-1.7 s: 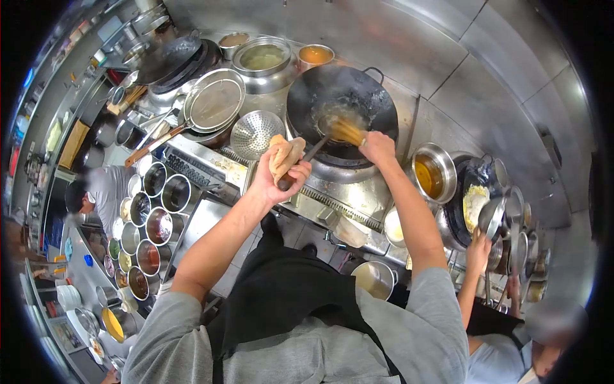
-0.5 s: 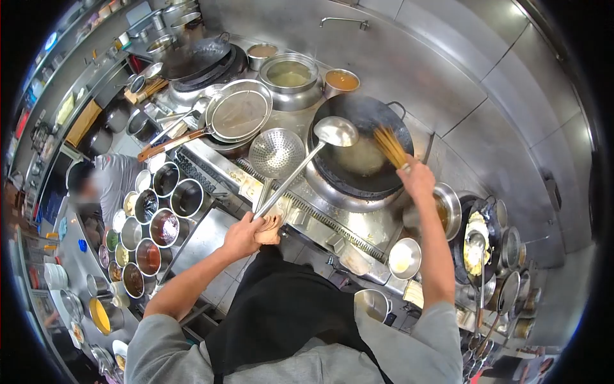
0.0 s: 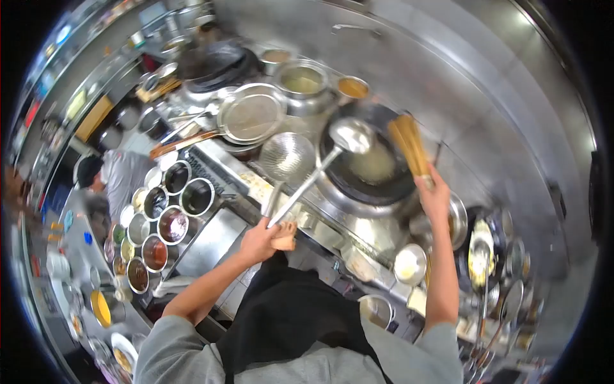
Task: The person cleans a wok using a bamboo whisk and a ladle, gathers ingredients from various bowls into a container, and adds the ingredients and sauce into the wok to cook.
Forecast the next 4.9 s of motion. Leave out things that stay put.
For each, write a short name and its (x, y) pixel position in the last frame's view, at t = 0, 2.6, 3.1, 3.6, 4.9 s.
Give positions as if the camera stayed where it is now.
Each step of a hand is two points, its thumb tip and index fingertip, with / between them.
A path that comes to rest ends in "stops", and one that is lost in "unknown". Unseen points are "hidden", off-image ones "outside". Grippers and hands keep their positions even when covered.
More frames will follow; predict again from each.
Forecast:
bamboo wok whisk: (412, 150) hidden (389, 143) (396, 166) (349, 149)
long steel ladle with wooden grip: (315, 176) (287, 210) (287, 210) (291, 186) (290, 194)
orange cloth: (284, 236) hidden (213, 238) (298, 218) (339, 181)

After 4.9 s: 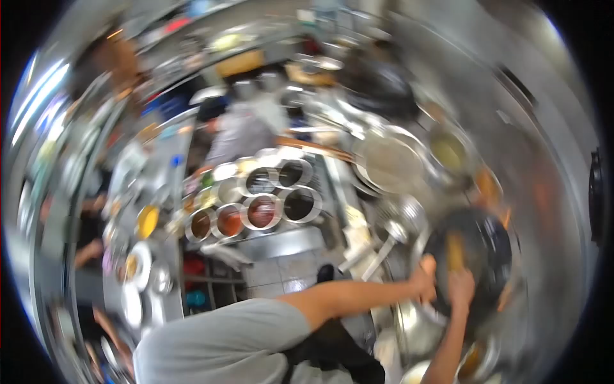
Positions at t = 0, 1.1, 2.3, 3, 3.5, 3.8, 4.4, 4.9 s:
bamboo wok whisk: (455, 254) (467, 245) (481, 256) (446, 335) (467, 324) (459, 322) (420, 342) (413, 348)
orange cloth: (427, 274) (425, 281) (420, 281) (430, 263) (468, 294) (440, 259) (424, 275) (345, 296)
large black wok: (468, 261) (470, 262) (468, 263) (477, 273) (502, 310) (487, 285) (471, 271) (441, 271)
left hand: (434, 277)/(427, 268) (432, 278)/(427, 276) (428, 277)/(421, 273) (437, 268)/(436, 244) (465, 305)/(479, 277) (446, 264)/(447, 239) (432, 273)/(422, 263) (355, 297)/(352, 283)
right hand: (453, 275)/(460, 270) (461, 260)/(465, 262) (478, 270)/(480, 270) (433, 351)/(445, 344) (455, 333)/(465, 325) (439, 333)/(451, 331) (392, 345)/(412, 348) (354, 304)/(367, 290)

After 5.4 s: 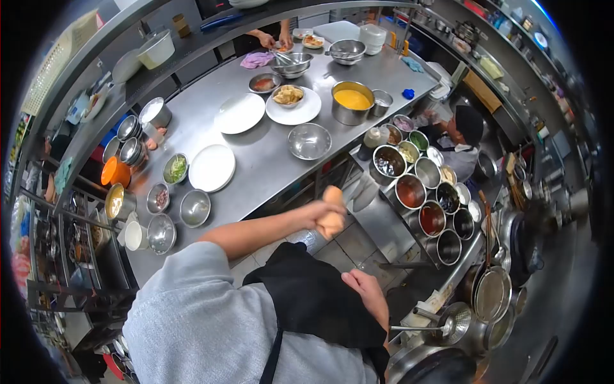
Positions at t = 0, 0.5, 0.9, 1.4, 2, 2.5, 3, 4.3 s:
orange cloth: (331, 213) (287, 116) (286, 112) (295, 115) (370, 179) (359, 183) (360, 179) (365, 171)
steel bowl for fried pieces: (288, 96) (288, 96) (289, 98) (312, 95) (387, 147) (381, 167) (382, 162) (386, 156)
small steel spoon: hidden hidden hidden hidden hidden (399, 145) (419, 141) (415, 147)
left hand: (342, 211)/(342, 214) (290, 107)/(292, 112) (299, 112)/(297, 115) (303, 106)/(302, 111) (374, 164)/(370, 168) (366, 177)/(359, 173) (367, 173)/(361, 168) (372, 165)/(364, 160)
right hand: (346, 275)/(351, 282) (340, 259)/(345, 273) (334, 229)/(340, 244) (424, 199)/(424, 196) (423, 159)/(427, 158) (403, 135)/(402, 138) (433, 147)/(429, 147) (434, 154)/(429, 154)

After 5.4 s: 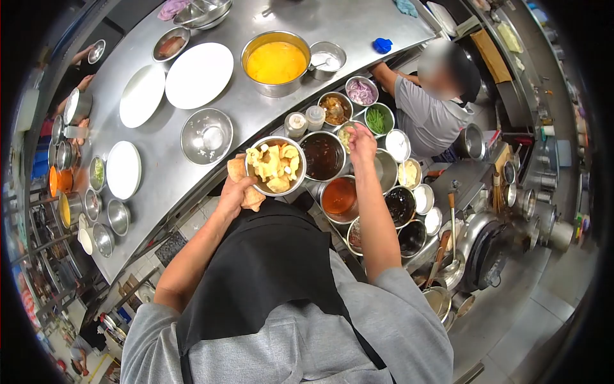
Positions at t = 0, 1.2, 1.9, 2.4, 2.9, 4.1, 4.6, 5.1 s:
long steel ladle with wooden grip: (340, 325) (340, 325) (340, 325) (340, 325) (340, 325) outside outside outside
orange cloth: (245, 184) (235, 195) (155, 201) (218, 240) (299, 358) (374, 360) (363, 362) (361, 377)
steel bowl for fried pieces: (275, 166) (262, 166) (179, 173) (267, 233) (332, 340) (374, 366) (356, 377) (349, 383)
left hand: (255, 180)/(250, 164) (241, 187)/(240, 174) (158, 193)/(163, 179) (232, 244)/(241, 233) (314, 360)/(316, 349) (374, 367)/(372, 362) (367, 374)/(363, 370) (358, 381)/(362, 376)
right hand: (359, 128)/(356, 124) (356, 136)/(354, 135) (220, 156)/(221, 151) (297, 285)/(291, 287) (260, 323)/(271, 329) outside outside outside

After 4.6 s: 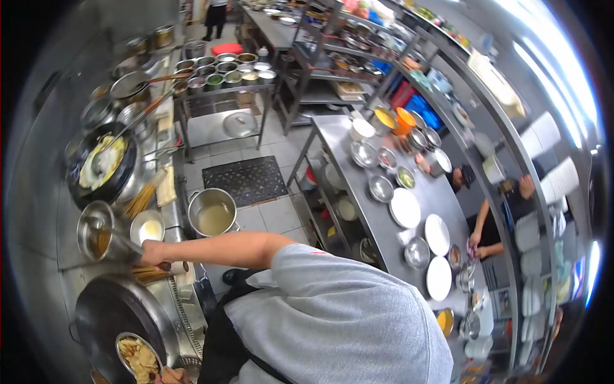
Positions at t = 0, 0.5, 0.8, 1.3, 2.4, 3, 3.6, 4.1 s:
long steel ladle with wooden grip: (125, 243) (125, 229) (110, 239) (105, 260) (116, 310) outside (308, 373) (315, 370)
orange cloth: (173, 377) (171, 382) outside outside (111, 380) (360, 304) (383, 237) (367, 268)
steel bowl for fried pieces: (139, 358) (141, 355) (157, 375) outside outside (352, 324) (394, 248) (401, 245)
left hand: (151, 377)/(154, 371) (159, 375)/(171, 383) outside outside outside (359, 313)/(356, 311) (388, 237)/(383, 236) (382, 268)/(371, 271)
right hand: (147, 261)/(153, 265) (155, 254)/(156, 250) (135, 243)/(140, 242) (142, 250)/(139, 254) (159, 301)/(153, 295) (224, 347)/(232, 353) (294, 345)/(296, 348) (310, 354)/(315, 354)

